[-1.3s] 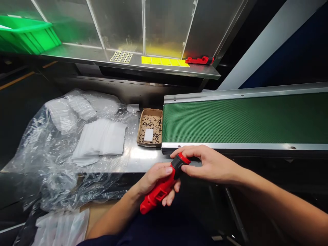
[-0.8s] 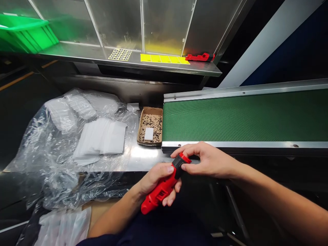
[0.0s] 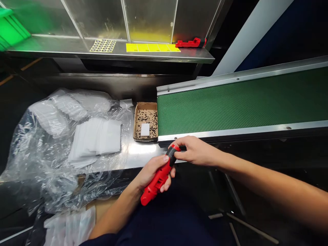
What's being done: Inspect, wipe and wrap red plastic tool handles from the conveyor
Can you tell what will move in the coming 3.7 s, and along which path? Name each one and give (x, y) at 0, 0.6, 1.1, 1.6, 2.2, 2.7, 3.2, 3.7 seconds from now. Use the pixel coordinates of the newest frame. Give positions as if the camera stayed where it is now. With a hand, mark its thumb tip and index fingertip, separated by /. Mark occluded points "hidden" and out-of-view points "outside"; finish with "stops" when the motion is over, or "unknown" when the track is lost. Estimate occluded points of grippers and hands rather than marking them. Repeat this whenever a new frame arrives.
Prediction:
left hand: (170, 155)/(173, 174) (163, 154)/(175, 162) (171, 159)/(175, 178) (173, 159)/(175, 178) (172, 158)/(174, 165) (162, 158)/(174, 166) (158, 153)/(176, 155) (159, 151)/(166, 175)
right hand: (174, 156)/(173, 160) (180, 144)/(185, 147) (178, 161)/(179, 165) (178, 161)/(176, 164) (177, 154)/(173, 156) (184, 157)/(173, 142) (186, 149)/(194, 154) (167, 148)/(158, 140)

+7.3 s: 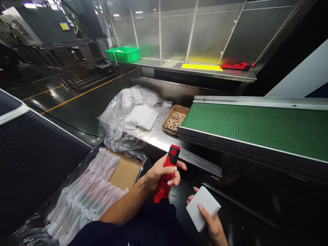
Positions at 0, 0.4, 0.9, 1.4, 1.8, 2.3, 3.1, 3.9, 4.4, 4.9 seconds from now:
red plastic tool handle with black collar: (167, 174) (172, 182) (182, 189) (207, 203) (231, 215) (230, 233) (208, 205) (206, 208) (207, 208) (207, 203)
white sponge block: (203, 208) (204, 219) (193, 222) outside outside (287, 241) (243, 224) (227, 220) (243, 213) (275, 238)
left hand: (178, 167)/(185, 160) (183, 177)/(182, 172) (191, 173)/(191, 170) unknown
right hand: (199, 203)/(197, 188) (198, 215)/(198, 195) (190, 234)/(184, 204) (244, 239)/(237, 214) (260, 239)/(259, 222) (265, 227)/(256, 213) (231, 236)/(237, 221) (225, 231)/(218, 212) (237, 221)/(233, 204) outside/(269, 232)

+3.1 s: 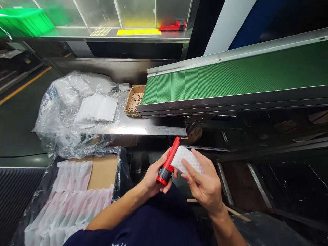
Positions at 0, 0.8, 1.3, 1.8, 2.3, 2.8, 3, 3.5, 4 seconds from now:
red plastic tool handle with black collar: (169, 162) (168, 164) (169, 164) (169, 161) (169, 159) (169, 165) (161, 161) (125, 155) (111, 140)
white sponge block: (186, 161) (176, 164) (187, 153) (202, 158) (176, 166) (197, 139) (187, 141) (157, 132) hidden
left hand: (167, 155)/(176, 150) (168, 156)/(179, 158) (169, 156)/(179, 155) (166, 155)/(177, 151) (168, 154)/(176, 152) (167, 160)/(181, 158) (157, 156)/(171, 150) (120, 150)/(132, 141) (105, 136)/(117, 131)
right hand: (184, 173)/(182, 161) (179, 172)/(172, 162) (186, 161)/(182, 151) (201, 169)/(200, 156) (176, 177)/(169, 168) (197, 145)/(193, 140) (188, 145)/(186, 141) (156, 133)/(159, 130) (157, 122)/(162, 124)

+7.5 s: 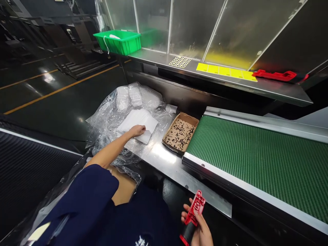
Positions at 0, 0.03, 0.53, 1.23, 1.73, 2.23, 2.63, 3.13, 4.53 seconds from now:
red plastic tool handle with black collar: (193, 217) (193, 217) (190, 221) (210, 225) outside outside outside outside outside
white foam sleeve: (141, 124) (141, 124) (135, 120) (173, 196) outside outside outside outside outside
left hand: (147, 132)/(144, 131) (146, 130)/(144, 129) (133, 115)/(132, 115) (155, 169)/(155, 166) outside/(189, 236) outside (198, 238)/(201, 241) outside outside
right hand: (194, 209)/(189, 202) (194, 210)/(189, 202) (189, 214)/(186, 203) (199, 216)/(196, 205) (194, 240)/(195, 237) outside outside outside outside

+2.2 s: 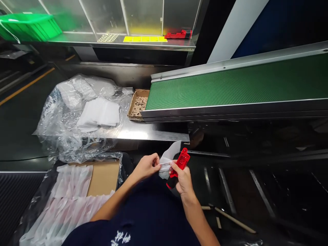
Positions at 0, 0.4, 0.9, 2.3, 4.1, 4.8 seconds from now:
red plastic tool handle with black collar: (178, 168) (181, 171) (179, 177) (190, 196) (180, 191) (182, 174)
white foam sleeve: (169, 159) (169, 165) (182, 157) (198, 174) (186, 179) (189, 173)
left hand: (164, 166)/(158, 166) (163, 154)/(165, 155) (173, 157)/(175, 157) (198, 192)/(196, 192) (183, 184)/(181, 187) (186, 163)/(188, 175)
right hand: (170, 161)/(171, 163) (182, 163)/(176, 164) (176, 168)/(174, 162) (194, 193)/(191, 187) (183, 194)/(180, 201) (185, 187)/(189, 195)

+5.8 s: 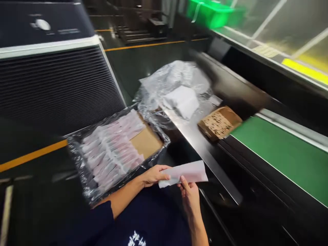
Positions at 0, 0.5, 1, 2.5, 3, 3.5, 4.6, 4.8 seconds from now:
white foam sleeve: (183, 174) (136, 142) (141, 136) hidden hidden hidden hidden hidden
left hand: (172, 179)/(174, 174) (133, 141)/(133, 146) (148, 133)/(148, 131) unknown
right hand: (180, 176)/(179, 175) (162, 176)/(163, 177) (169, 187)/(169, 188) outside outside outside outside outside

